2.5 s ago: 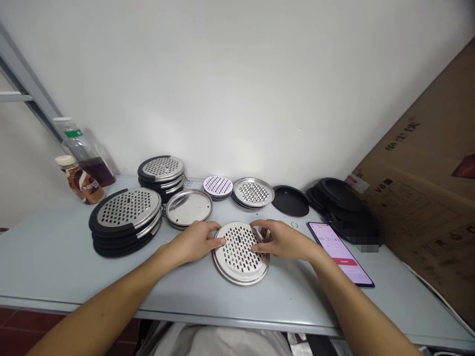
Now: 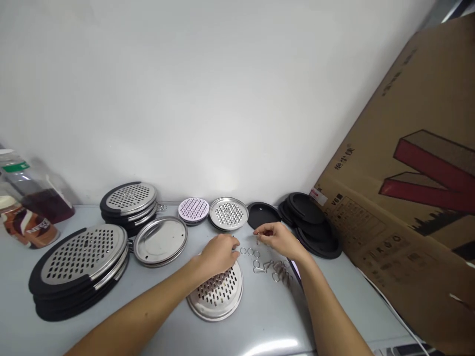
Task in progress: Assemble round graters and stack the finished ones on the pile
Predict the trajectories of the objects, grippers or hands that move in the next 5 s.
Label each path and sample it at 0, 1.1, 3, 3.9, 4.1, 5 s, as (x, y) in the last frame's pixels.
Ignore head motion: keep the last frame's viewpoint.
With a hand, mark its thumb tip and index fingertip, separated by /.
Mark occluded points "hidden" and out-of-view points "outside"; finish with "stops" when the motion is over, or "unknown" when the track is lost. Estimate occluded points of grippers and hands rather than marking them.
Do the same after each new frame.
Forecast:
small metal wire clip: (257, 236) (219, 244) (223, 246) (216, 256) stops
left hand: (238, 253)/(239, 252) (219, 242)/(218, 240) (212, 327)/(228, 329) (210, 258)/(219, 259) (210, 257)/(214, 256) (211, 256)/(213, 254)
right hand: (258, 237)/(254, 237) (223, 246)/(221, 243) (224, 246)/(224, 250) (215, 260)/(213, 260) (216, 258)/(215, 257) (216, 258)/(219, 259)

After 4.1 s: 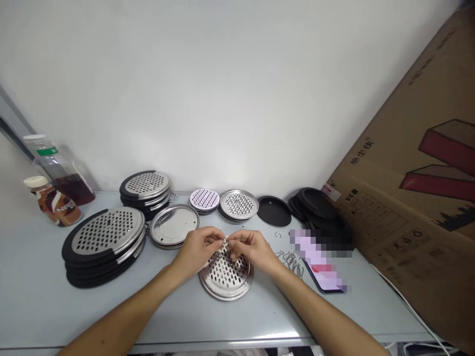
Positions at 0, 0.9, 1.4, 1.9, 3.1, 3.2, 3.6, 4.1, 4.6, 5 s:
left hand: (223, 241)/(227, 241) (224, 240)/(226, 239) (217, 238)/(224, 237) (215, 238)/(226, 239) (228, 241)/(230, 239) (227, 241)/(229, 241) (226, 243)/(231, 243) (227, 243)/(232, 245) stops
right hand: (229, 242)/(227, 242) (230, 241)/(232, 244) (230, 239)/(229, 243) (226, 242)/(227, 245) (233, 241)/(235, 243) (233, 241)/(234, 242) (231, 243)/(230, 244) (230, 244)/(234, 251) (231, 249)/(236, 263) (232, 248)/(231, 257)

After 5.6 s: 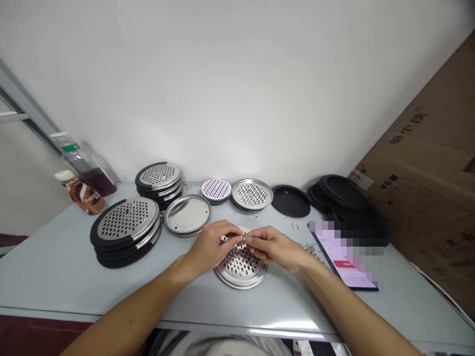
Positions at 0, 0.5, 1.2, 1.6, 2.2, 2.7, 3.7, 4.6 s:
small metal wire clip: (244, 237) (244, 239) (244, 239) (243, 237) (243, 238) (241, 234) (240, 230) (265, 222)
left hand: (241, 236)/(245, 237) (246, 246)/(252, 236) (245, 245)/(251, 237) (242, 242)/(248, 235) (241, 242)/(246, 235) (239, 237)/(240, 230) (235, 231)/(241, 230) (245, 256)/(247, 227)
right hand: (245, 239)/(252, 250) (245, 242)/(250, 251) (245, 242)/(252, 252) (245, 242)/(245, 246) (245, 242)/(245, 246) (245, 238)/(240, 238) (242, 236)/(237, 228) (266, 223)/(264, 227)

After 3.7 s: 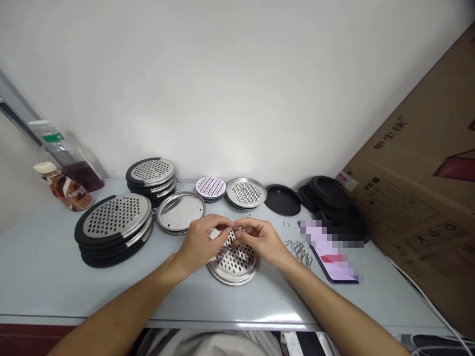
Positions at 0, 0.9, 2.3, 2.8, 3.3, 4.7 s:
round perforated steel grater: (234, 256) (235, 254) (232, 255) (232, 254) (233, 259) (222, 222)
round black plastic cover: (283, 200) (283, 200) (282, 199) (290, 192) (299, 184) (238, 203)
small metal wire clip: (235, 227) (258, 220) hidden hidden hidden hidden
left hand: (229, 228)/(235, 227) (239, 253)/(241, 225) (231, 243)/(230, 219) (231, 243)/(230, 220) (234, 242)/(230, 218) (212, 204)/(208, 194)
right hand: (236, 233)/(232, 226) (260, 221)/(258, 225) (292, 205)/(290, 202) unknown

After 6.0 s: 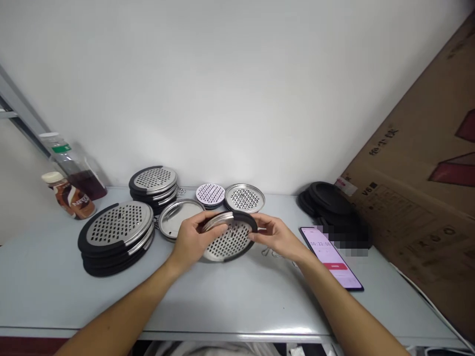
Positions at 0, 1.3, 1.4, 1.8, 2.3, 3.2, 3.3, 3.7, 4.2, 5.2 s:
round black plastic cover: (233, 226) (241, 264) (240, 264) (240, 268) (230, 264) (228, 274) stops
small metal wire clip: hidden hidden hidden hidden hidden (273, 239) (266, 245) (254, 228) (239, 240) (234, 238)
left hand: (227, 225)/(226, 216) (231, 299)/(245, 243) (225, 297)/(239, 241) (223, 265)/(236, 248) (217, 237)/(230, 229) (237, 256)/(241, 240) (236, 256)/(240, 238) (239, 255)/(244, 233) (239, 241)/(237, 238) (229, 235)/(231, 234)
right hand: (250, 236)/(242, 218) (256, 243)/(246, 232) (254, 243)/(243, 232) (256, 229)/(249, 220) (250, 241)/(242, 231) (275, 251)/(265, 242) (275, 257)/(260, 248) (256, 232)/(251, 227) (240, 241)/(237, 245) (240, 238)/(235, 235)

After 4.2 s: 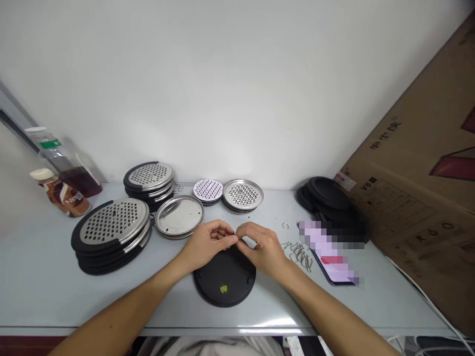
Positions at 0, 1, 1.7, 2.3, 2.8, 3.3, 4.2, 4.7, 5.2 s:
round black plastic cover: (225, 270) (225, 270) (225, 270) (223, 270) (225, 269) (224, 270) (225, 270) (227, 271) (228, 242)
small metal wire clip: (236, 236) (231, 234) (228, 224) (225, 232) (226, 232) (225, 234) (237, 231) (243, 232) (237, 228)
left hand: (236, 237)/(234, 235) (227, 231)/(229, 231) (226, 225)/(231, 222) (220, 232)/(225, 232) (218, 234)/(225, 233) (219, 234)/(225, 238) (233, 279)/(240, 239) (222, 322)/(246, 263) (224, 250)/(231, 233)
right hand: (237, 238)/(235, 242) (237, 235)/(232, 232) (233, 228)/(229, 227) (235, 235)/(226, 235) (235, 236)/(226, 238) (235, 238)/(227, 241) (244, 229)/(234, 228) (249, 230)/(245, 231) (246, 215)/(243, 229)

